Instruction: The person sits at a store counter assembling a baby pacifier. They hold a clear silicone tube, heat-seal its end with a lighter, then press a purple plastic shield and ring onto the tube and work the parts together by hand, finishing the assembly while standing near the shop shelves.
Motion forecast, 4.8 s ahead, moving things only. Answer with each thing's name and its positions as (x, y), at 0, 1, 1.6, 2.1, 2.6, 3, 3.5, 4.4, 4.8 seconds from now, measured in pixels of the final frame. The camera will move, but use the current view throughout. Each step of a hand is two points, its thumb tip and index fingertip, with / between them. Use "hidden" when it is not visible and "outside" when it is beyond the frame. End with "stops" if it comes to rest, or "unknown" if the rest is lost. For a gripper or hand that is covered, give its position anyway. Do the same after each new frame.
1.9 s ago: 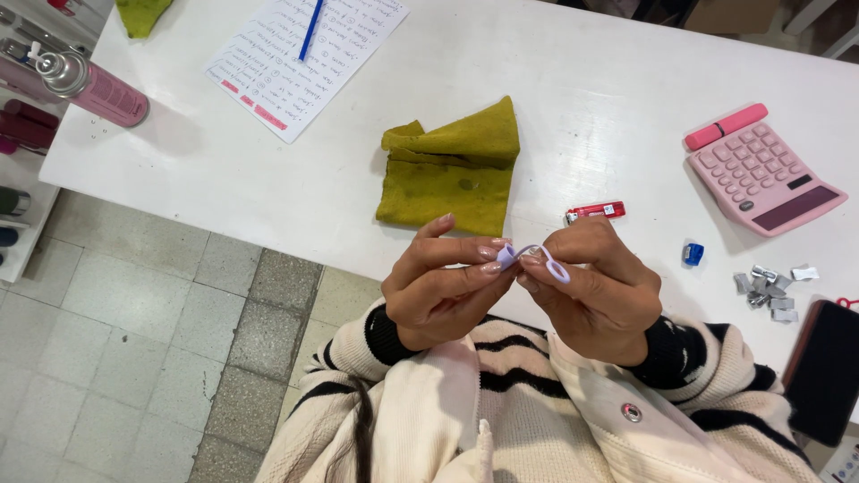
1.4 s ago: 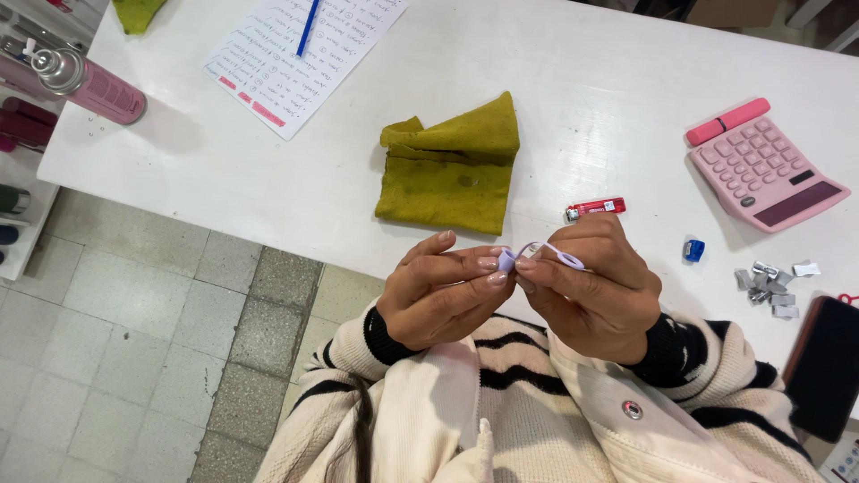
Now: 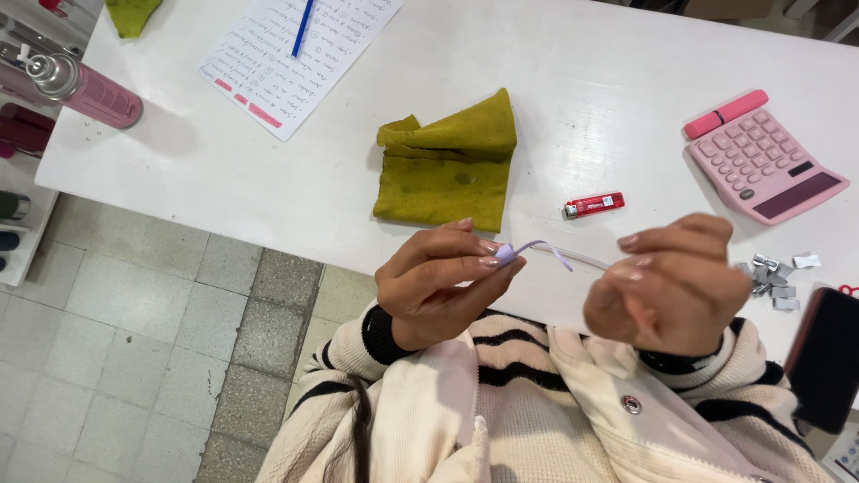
purple plastic cap with ring tether: (515, 251) (532, 247) (536, 265) (536, 267) (521, 235) (523, 230) (518, 240) (522, 257) (517, 231)
left hand: (518, 266)/(494, 264) (526, 259)/(508, 248) (521, 281)/(518, 274) (520, 285)/(516, 281) (518, 249)/(503, 233) (506, 245)/(509, 228) (519, 254)/(514, 233) (520, 267)/(511, 249) (508, 248)/(498, 229)
right hand: (591, 260)/(609, 263) (538, 259)/(539, 239) (534, 273)/(543, 261) (532, 273)/(541, 264) (532, 265)/(540, 227) (551, 243)/(573, 227) (524, 242)/(529, 225) (535, 248)/(532, 247) (529, 256)/(542, 237)

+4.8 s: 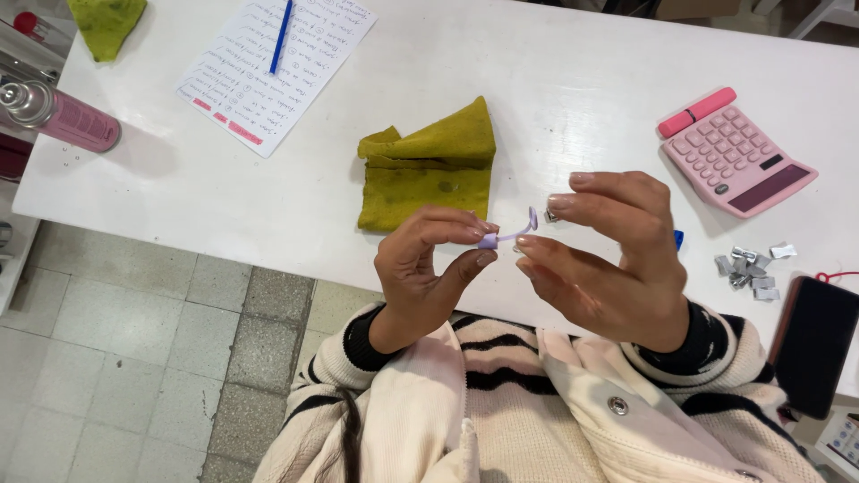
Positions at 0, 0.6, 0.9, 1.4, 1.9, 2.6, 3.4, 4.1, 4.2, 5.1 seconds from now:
purple plastic cap with ring tether: (499, 239) (492, 247) (493, 255) (499, 261) (494, 266) (490, 274) (491, 279) (495, 275) (497, 274) (498, 266)
left hand: (492, 256)/(479, 238) (484, 264)/(464, 254) (478, 263)/(470, 253) (490, 270)/(477, 259) (489, 277)/(478, 260) (483, 282)/(475, 274) (485, 290)/(474, 285) (484, 280)/(485, 260) (486, 282)/(484, 263) (486, 284)/(470, 264)
right hand: (511, 263)/(521, 245) (502, 258)/(508, 239) (494, 281)/(489, 234) (498, 263)/(498, 242) (493, 264)/(503, 250) (495, 269)/(498, 262) (493, 277)/(497, 268) (499, 269)/(509, 249) (499, 275)/(513, 256) (497, 271)/(507, 250)

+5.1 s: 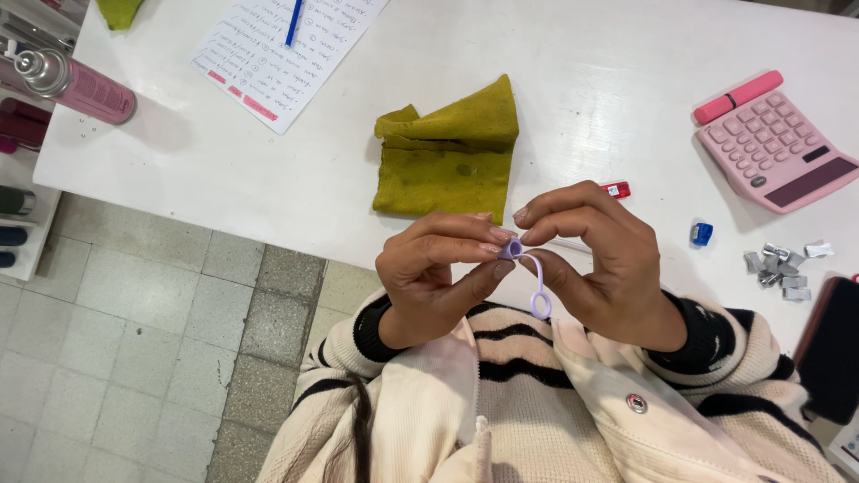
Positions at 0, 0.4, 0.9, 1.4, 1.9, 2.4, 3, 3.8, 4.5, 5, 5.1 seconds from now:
purple plastic cap with ring tether: (519, 254) (519, 250) (525, 250) (523, 242) (515, 234) (532, 246) (533, 258) (521, 248) (514, 230) (501, 224) (501, 224)
left hand: (506, 271)/(490, 250) (505, 261)/(493, 255) (508, 264)/(499, 258) (505, 260)/(495, 248) (496, 244)/(488, 230) (509, 256)/(504, 252) (509, 266)/(501, 265) (499, 254)/(493, 247) (495, 237)/(489, 229) (479, 225)/(480, 209) (477, 228)/(483, 210)
right hand: (518, 258)/(529, 237) (527, 255)/(518, 233) (528, 254)/(517, 235) (530, 241)/(523, 231) (530, 249)/(539, 230) (528, 253)/(540, 242) (529, 250)/(544, 249) (511, 249)/(532, 241) (502, 238)/(526, 224) (505, 233)/(528, 203) (505, 231)/(528, 205)

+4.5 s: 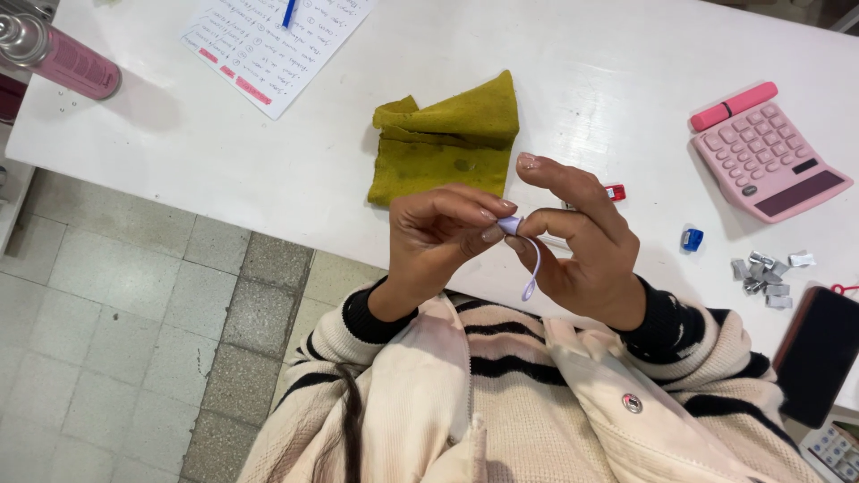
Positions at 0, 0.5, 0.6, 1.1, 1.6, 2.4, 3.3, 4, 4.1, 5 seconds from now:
purple plastic cap with ring tether: (515, 229) (503, 223) (503, 223) (510, 225) (514, 227) (516, 229) (527, 230) (453, 302) (435, 285) (13, 458)
left hand: (496, 236)/(491, 228) (480, 223)/(483, 207) (479, 226)/(486, 208) (491, 230)/(490, 215) (492, 233)/(487, 226) (497, 236)/(492, 232) (525, 240)/(525, 223) (420, 325)/(420, 306) (398, 365)/(371, 317) outside
right hand: (503, 237)/(529, 224) (507, 232)/(533, 203) (507, 231)/(532, 205) (511, 223)/(532, 220) (507, 234)/(529, 229) (517, 225)/(535, 233) (536, 236)/(531, 210) (465, 291)/(441, 269) (442, 284)/(417, 268) (71, 426)/(61, 415)

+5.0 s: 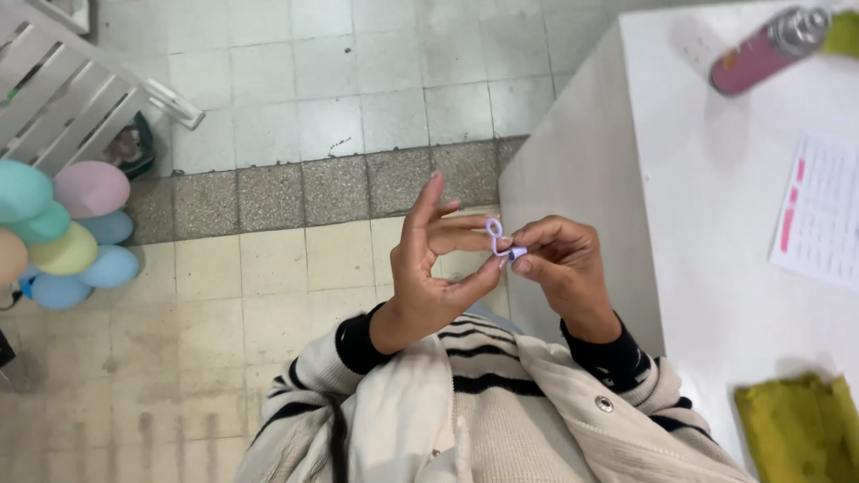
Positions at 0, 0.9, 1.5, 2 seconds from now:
purple plastic cap with ring tether: (507, 251) outside outside outside
left hand: (500, 256)/(437, 175) outside outside outside
right hand: (517, 261)/(520, 246) outside outside outside

